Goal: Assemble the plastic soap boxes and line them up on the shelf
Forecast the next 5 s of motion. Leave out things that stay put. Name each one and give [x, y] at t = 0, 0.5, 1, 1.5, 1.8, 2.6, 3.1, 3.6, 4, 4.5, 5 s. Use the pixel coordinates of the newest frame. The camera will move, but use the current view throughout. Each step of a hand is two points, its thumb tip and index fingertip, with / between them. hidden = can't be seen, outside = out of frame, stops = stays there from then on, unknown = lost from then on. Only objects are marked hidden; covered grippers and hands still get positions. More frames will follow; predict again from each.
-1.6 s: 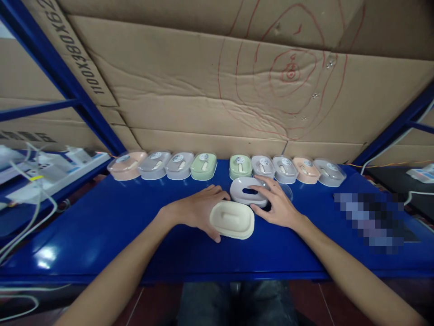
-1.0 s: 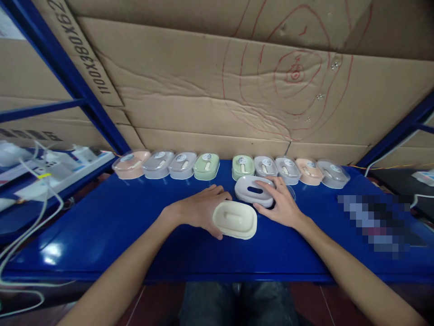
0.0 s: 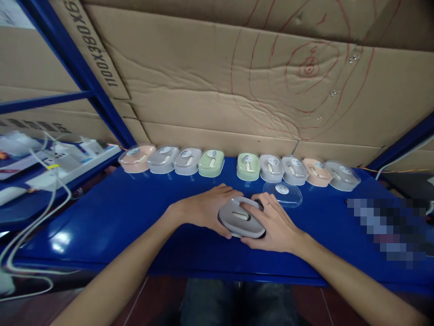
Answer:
grey slotted soap box body: [241, 218] [241, 218] [239, 220] [238, 219] [238, 219] [241, 206] [249, 208] stops
cream soap box tray: [239, 218] [239, 217] [238, 218] [237, 218] [238, 217] [241, 206] [249, 207] hidden hidden hidden hidden
clear lid with sticker: [283, 194] [283, 194] [283, 194] [283, 194] [283, 194] [274, 195] [266, 194] [254, 203] stops
left hand: [234, 243]/[248, 202] [230, 239]/[245, 206] [226, 241]/[242, 206] [224, 244]/[236, 208] [232, 240]/[245, 205] [236, 232]/[242, 185] [242, 228]/[245, 181] [250, 229]/[252, 181] [251, 228]/[254, 184] [250, 228]/[253, 187] [251, 227]/[255, 188]
right hand: [242, 239]/[240, 205] [242, 240]/[239, 204] [242, 244]/[238, 205] [243, 241]/[235, 209] [246, 240]/[237, 206] [270, 204]/[268, 183] [262, 203]/[261, 179] [251, 219]/[248, 191] [250, 219]/[245, 194] [250, 220]/[245, 194] [250, 221]/[241, 198]

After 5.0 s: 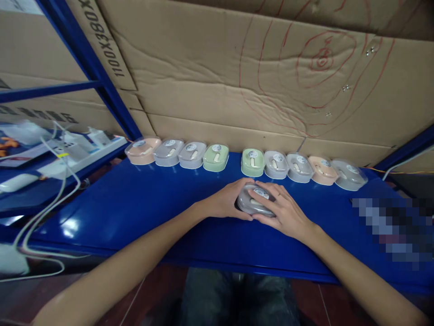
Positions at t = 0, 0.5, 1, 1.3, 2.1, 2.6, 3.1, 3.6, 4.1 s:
grey slotted soap box body: [256, 203] [256, 203] [256, 204] [255, 203] [256, 205] [253, 199] [251, 196] [238, 181] [239, 169]
clear lid with sticker: [258, 197] [258, 198] [258, 198] [257, 197] [256, 199] [254, 193] [251, 190] [238, 175] [240, 163]
left hand: [255, 222]/[260, 184] [254, 223]/[258, 183] [254, 222]/[258, 183] [254, 222]/[258, 182] [256, 223]/[260, 180] [248, 211]/[259, 182] [258, 216]/[258, 183] [239, 193]/[244, 174] [236, 179]/[245, 163]
right hand: [254, 216]/[246, 192] [255, 213]/[247, 190] [254, 214]/[247, 192] [253, 213]/[247, 191] [254, 215]/[249, 191] [258, 216]/[255, 187] [252, 214]/[255, 179] [255, 208]/[253, 189] [258, 202]/[254, 190]

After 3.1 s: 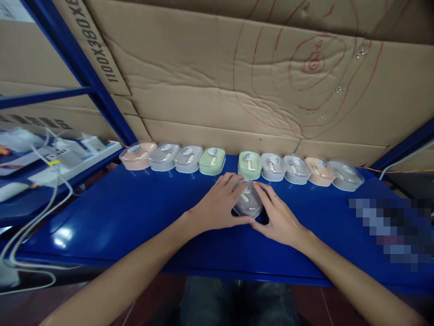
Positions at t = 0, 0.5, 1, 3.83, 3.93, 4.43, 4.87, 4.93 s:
grey slotted soap box body: [248, 200] [235, 184] [236, 172] [249, 166] stops
clear lid with sticker: [248, 194] [235, 179] [236, 166] [249, 160] stops
green slotted soap box body: [212, 162] [212, 162] [212, 162] [214, 163] [214, 163] [220, 171] [218, 179] [218, 180]
clear lid with sticker: [212, 156] [212, 156] [212, 156] [214, 157] [214, 156] [220, 166] [218, 173] [217, 174]
left hand: [255, 221]/[254, 186] [236, 196]/[241, 178] [233, 182]/[242, 166] [222, 170]/[221, 156] [222, 170]/[221, 156] [230, 174]/[224, 162] [223, 173]/[230, 165] [224, 175]/[231, 167]
right hand: [249, 218]/[251, 183] [253, 211]/[249, 192] [255, 206]/[252, 194] unknown

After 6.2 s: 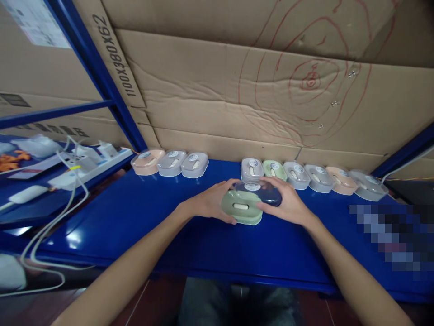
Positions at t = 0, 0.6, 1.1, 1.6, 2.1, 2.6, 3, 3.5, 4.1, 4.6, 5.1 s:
green slotted soap box body: [241, 208] [235, 208] [241, 210] [242, 203] [247, 186] [257, 181] [271, 174] [264, 178] [246, 188] [232, 177] [232, 178]
clear lid with sticker: [258, 191] [275, 199] [285, 199] [285, 199] [285, 199] [285, 199] [285, 199] [285, 199] [285, 199] [274, 197] [268, 205]
cream soap box tray: [241, 206] [234, 207] [239, 208] [241, 203] [241, 196] [241, 189] [236, 184] [240, 187] hidden hidden hidden
left hand: [237, 227]/[245, 186] [229, 229]/[236, 200] [236, 232]/[242, 199] [237, 220]/[242, 189] [250, 199]/[244, 178] [244, 193]/[244, 176] [235, 181]/[241, 168] [241, 188]/[244, 173] [247, 199]/[246, 177] [231, 177]/[231, 171] [231, 176]/[230, 172]
right hand: [256, 204]/[258, 181] [281, 211]/[275, 188] [242, 231]/[237, 195] [244, 215]/[236, 201] [250, 198]/[246, 183] [268, 182]/[253, 184] [289, 172]/[266, 166] [274, 183]/[257, 176] [248, 202]/[244, 183] [255, 197]/[257, 193] [262, 217]/[256, 192]

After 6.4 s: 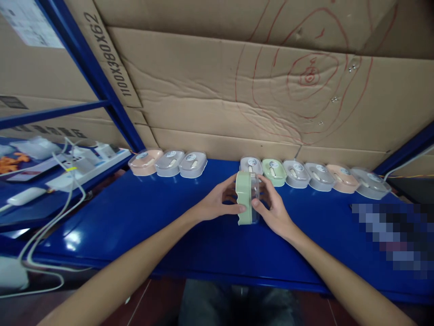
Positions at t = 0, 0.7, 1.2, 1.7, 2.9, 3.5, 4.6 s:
green slotted soap box body: [244, 197] [241, 189] [220, 177] [225, 181] [228, 171] [228, 166] [228, 166]
clear lid with sticker: [254, 197] [245, 188] [222, 172] [224, 174] [228, 164] stops
grey slotted soap box body: [193, 166] [193, 166] [193, 166] [193, 166] [193, 166] [201, 184] [246, 198]
clear lid with sticker: [193, 159] [193, 159] [193, 159] [193, 159] [193, 159] [201, 176] [249, 192]
left hand: [246, 210]/[250, 174] [245, 194]/[243, 178] [223, 168]/[220, 166] [216, 170]/[211, 164] [227, 182]/[221, 160] [206, 165]/[203, 163] [239, 194]/[241, 180]
right hand: [249, 200]/[254, 176] [249, 192]/[251, 185] [252, 190]/[250, 190] [249, 193]/[247, 196] [248, 193]/[246, 198] [248, 195]/[246, 199] [241, 213]/[249, 184]

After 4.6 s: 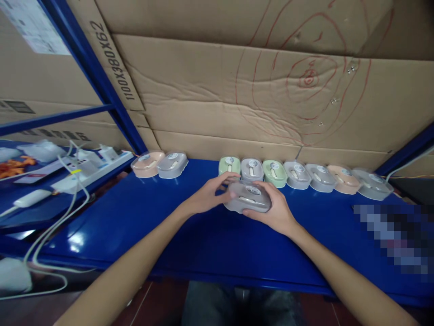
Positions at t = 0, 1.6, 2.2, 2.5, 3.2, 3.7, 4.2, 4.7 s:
grey slotted soap box body: [247, 199] [248, 193] [248, 195] [265, 176] [251, 189] [247, 191] stops
clear lid with sticker: [250, 193] hidden hidden [262, 208] hidden hidden hidden hidden
cream soap box tray: hidden [248, 192] [249, 195] [243, 192] [236, 200] [248, 192] [245, 192] [243, 189]
left hand: [240, 195]/[242, 182] [240, 211]/[241, 173] [244, 219]/[245, 173] [239, 209]/[239, 171] [243, 213]/[243, 174] [240, 209]/[242, 172] [237, 196]/[241, 180] [237, 192]/[238, 176]
right hand: [242, 214]/[250, 185] [252, 208]/[256, 174] [247, 213]/[251, 179] [281, 178]/[265, 169] [251, 204]/[258, 174] [246, 208]/[255, 174] [243, 213]/[250, 177] [257, 190]/[257, 181]

